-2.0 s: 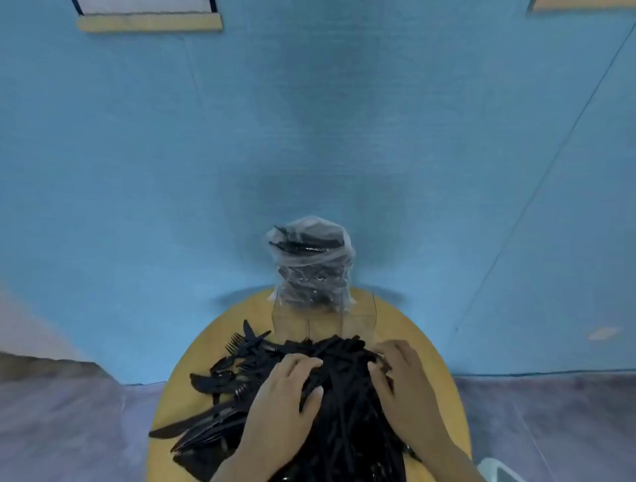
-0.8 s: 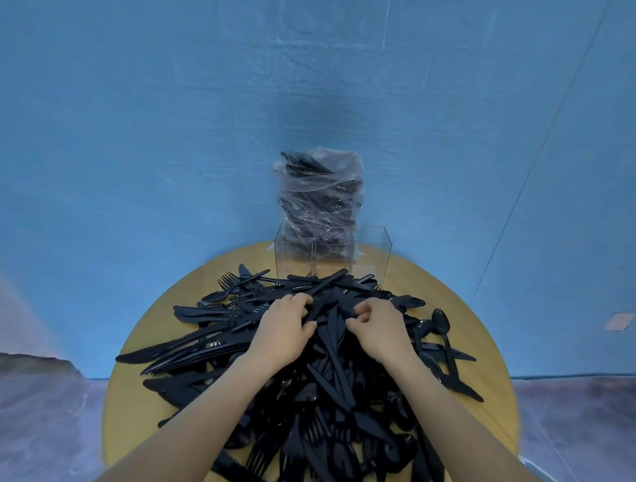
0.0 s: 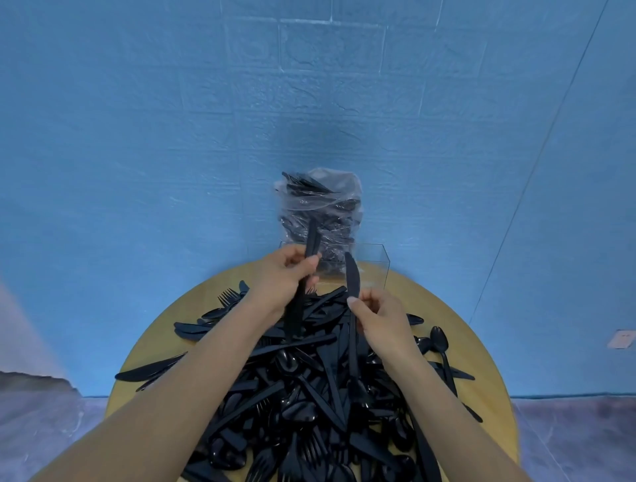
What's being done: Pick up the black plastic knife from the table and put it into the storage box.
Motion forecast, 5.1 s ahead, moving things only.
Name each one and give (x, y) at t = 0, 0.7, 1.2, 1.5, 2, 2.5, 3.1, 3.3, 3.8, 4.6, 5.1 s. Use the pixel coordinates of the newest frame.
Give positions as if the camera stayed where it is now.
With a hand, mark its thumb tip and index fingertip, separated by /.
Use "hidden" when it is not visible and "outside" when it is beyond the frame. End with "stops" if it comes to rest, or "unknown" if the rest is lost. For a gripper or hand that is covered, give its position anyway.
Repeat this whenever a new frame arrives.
bunch of black plastic knives: (353, 308) (344, 313) (367, 317) (348, 313) (332, 327) (324, 343) (272, 350) (273, 350) (288, 349) (328, 347) (330, 358)
left hand: (317, 258)/(320, 258) (297, 272)/(256, 249) (314, 317)/(305, 320) (310, 305)/(311, 331) (321, 320)/(339, 341) (324, 347)/(334, 366) (268, 355)/(284, 332) (270, 355)/(282, 330) (287, 349)/(297, 325) (331, 345)/(352, 336) (325, 354)/(350, 343)
right hand: (349, 295)/(352, 310) (345, 305)/(346, 314) (358, 311)/(366, 321) (344, 310)/(347, 312) (333, 319)/(354, 297) (323, 312)/(330, 292) (325, 358)/(341, 343) (324, 364)/(340, 353) (353, 342)/(368, 343) (328, 330)/(341, 337) (330, 321)/(352, 276)

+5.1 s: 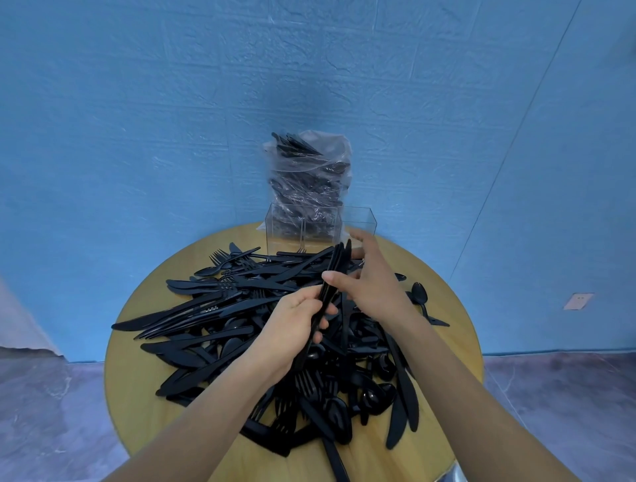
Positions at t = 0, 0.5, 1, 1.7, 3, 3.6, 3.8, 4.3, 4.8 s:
bunch of black plastic knives: (322, 303) (311, 295) (292, 294) (280, 289) (320, 288) (317, 285) (314, 281) (310, 288) (322, 300)
left hand: (317, 300)/(341, 289) (307, 288)/(328, 287) (287, 287)/(305, 287) (275, 287)/(292, 292) (316, 268)/(334, 265) (315, 274)/(331, 264) (318, 275)/(331, 264) (310, 282)/(326, 276) (329, 289)/(342, 284)
right hand: (323, 269)/(343, 230) (334, 265)/(338, 238) (338, 299)/(353, 292) (322, 289)/(338, 285) (329, 253)/(327, 252) (350, 251)/(341, 250) (359, 255)/(351, 257) (345, 254)/(354, 264) (344, 248)/(349, 253)

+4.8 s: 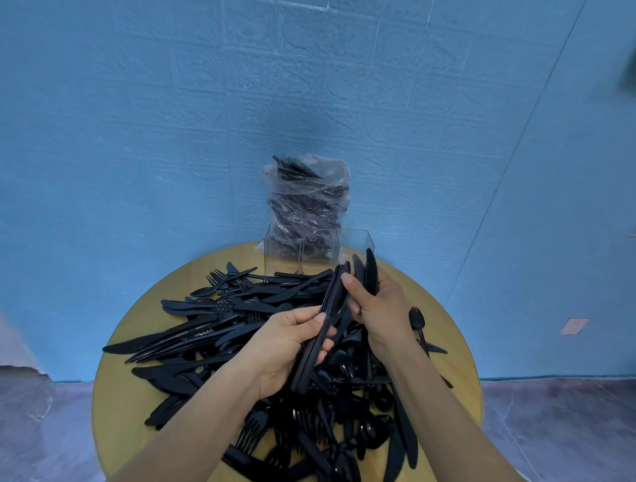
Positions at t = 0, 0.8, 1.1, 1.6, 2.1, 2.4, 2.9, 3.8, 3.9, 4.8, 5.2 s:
bunch of black plastic knives: (320, 326) (314, 324) (331, 326) (327, 327) (332, 332) (319, 312) (306, 222) (290, 237) (288, 238) (294, 238) (294, 238)
left hand: (327, 315)/(340, 311) (315, 320)/(334, 309) (331, 318)/(350, 306) (329, 325)/(345, 306) (336, 330)/(349, 312) (322, 314)/(330, 289) (310, 234)/(317, 210) (269, 239)/(272, 238) (270, 239)/(271, 235) (294, 292)/(293, 274) (291, 285)/(294, 276)
right hand: (343, 274)/(347, 279) (369, 282)/(360, 285) (357, 278)/(346, 282) (351, 282)/(362, 289) (332, 292)/(353, 289) (326, 268)/(334, 272) (318, 197)/(325, 200) (295, 217)/(303, 215) (290, 220)/(305, 213) (341, 310)/(342, 294) (328, 312)/(339, 295)

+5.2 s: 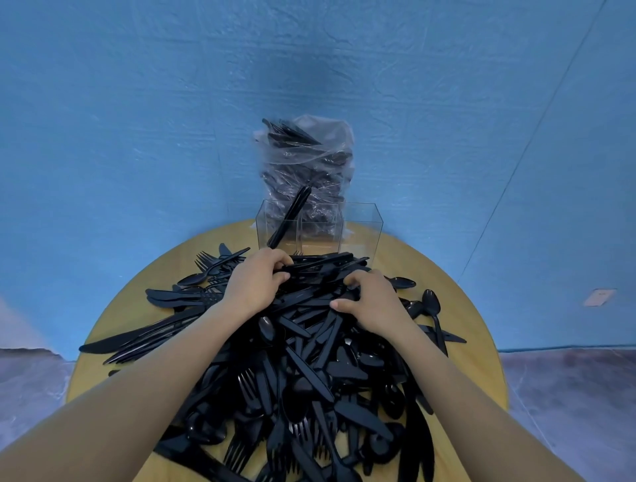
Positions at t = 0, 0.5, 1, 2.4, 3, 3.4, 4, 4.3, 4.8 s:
bunch of black plastic knives: (308, 262) (288, 247) (286, 241) (310, 262) (315, 273) (314, 275) (321, 295) (316, 294) (314, 313)
left hand: (287, 270)/(290, 259) (275, 250)/(279, 244) (273, 244)/(281, 238) (310, 244)/(329, 253) (314, 250)/(327, 272) (310, 255)/(330, 261) (335, 274)/(345, 266) (330, 279)/(338, 266) (320, 289)/(339, 299)
right hand: (330, 300)/(343, 278) (338, 276)/(352, 259) (356, 207)/(358, 222) (313, 258)/(308, 262) (314, 258)/(324, 270) (312, 269)/(305, 270) (344, 230)/(344, 252) (340, 244)/(325, 249) (325, 253)/(325, 226)

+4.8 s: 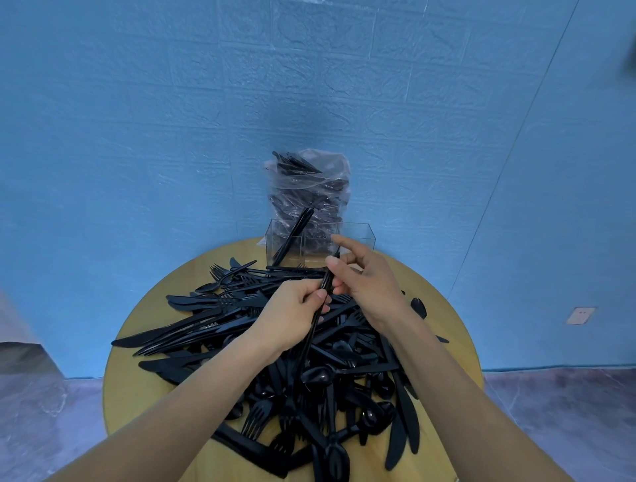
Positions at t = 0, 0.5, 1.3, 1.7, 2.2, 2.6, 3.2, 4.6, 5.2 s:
bunch of black plastic knives: (318, 308) (319, 309) (296, 325) (304, 319) (305, 313) (292, 304) (301, 303) (340, 380) (341, 362)
black plastic knife: (406, 412) (406, 412) (406, 412) (416, 401) (384, 303) (346, 307) (311, 322) hidden hidden
black plastic knife: (397, 432) (397, 432) (397, 432) (397, 432) (397, 432) (397, 432) (397, 432) outside (398, 365)
left hand: (323, 289)/(339, 297) (326, 308)/(337, 298) (294, 310)/(313, 319) (301, 304)/(320, 312) (302, 300)/(321, 309) (288, 291)/(307, 295) (292, 286)/(313, 290) (335, 358)/(355, 362) (336, 343)/(355, 349)
right hand: (327, 259)/(327, 237) (328, 263)/(323, 274) (380, 310)/(379, 302) (377, 333)/(385, 318) (401, 251)/(405, 259) (354, 304)/(349, 295) (320, 341)/(315, 322) outside/(396, 480) (400, 347)/(395, 384)

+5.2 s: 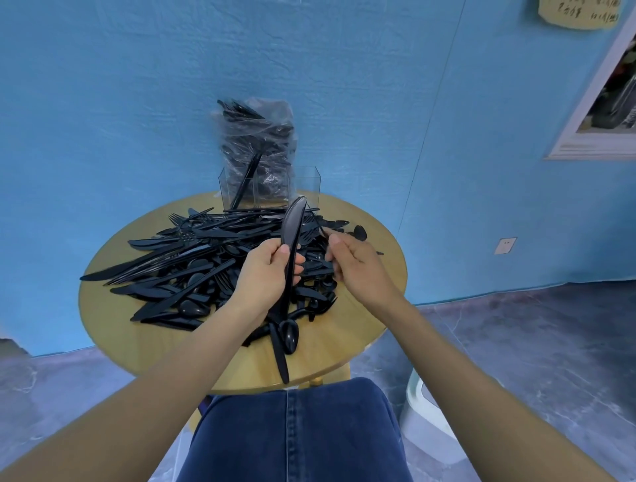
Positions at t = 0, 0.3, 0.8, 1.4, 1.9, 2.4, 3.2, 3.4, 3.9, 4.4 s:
bunch of black plastic knives: (287, 256) (292, 248) (289, 239) (301, 240) (312, 238) (306, 235) (300, 239) stops
black plastic knife: (326, 244) (300, 239) hidden hidden hidden hidden hidden hidden hidden hidden
black plastic knife: (360, 266) (360, 266) (360, 266) (361, 260) (362, 255) (356, 217) hidden hidden hidden hidden
left hand: (282, 242)/(298, 246) (288, 238)/(304, 233) (286, 228)/(304, 222) (301, 238)/(312, 242) (311, 235)/(324, 228) (305, 231)/(316, 221) (302, 233)/(313, 227) (301, 234)/(311, 227) stops
right hand: (329, 234)/(326, 260) (309, 232)/(294, 231) (291, 221)/(290, 219) (350, 237)/(348, 235) (368, 259)/(373, 260) (378, 191)/(378, 200) (338, 257)/(350, 246) (345, 258)/(352, 250) (341, 258)/(351, 251) (340, 261)/(348, 255)

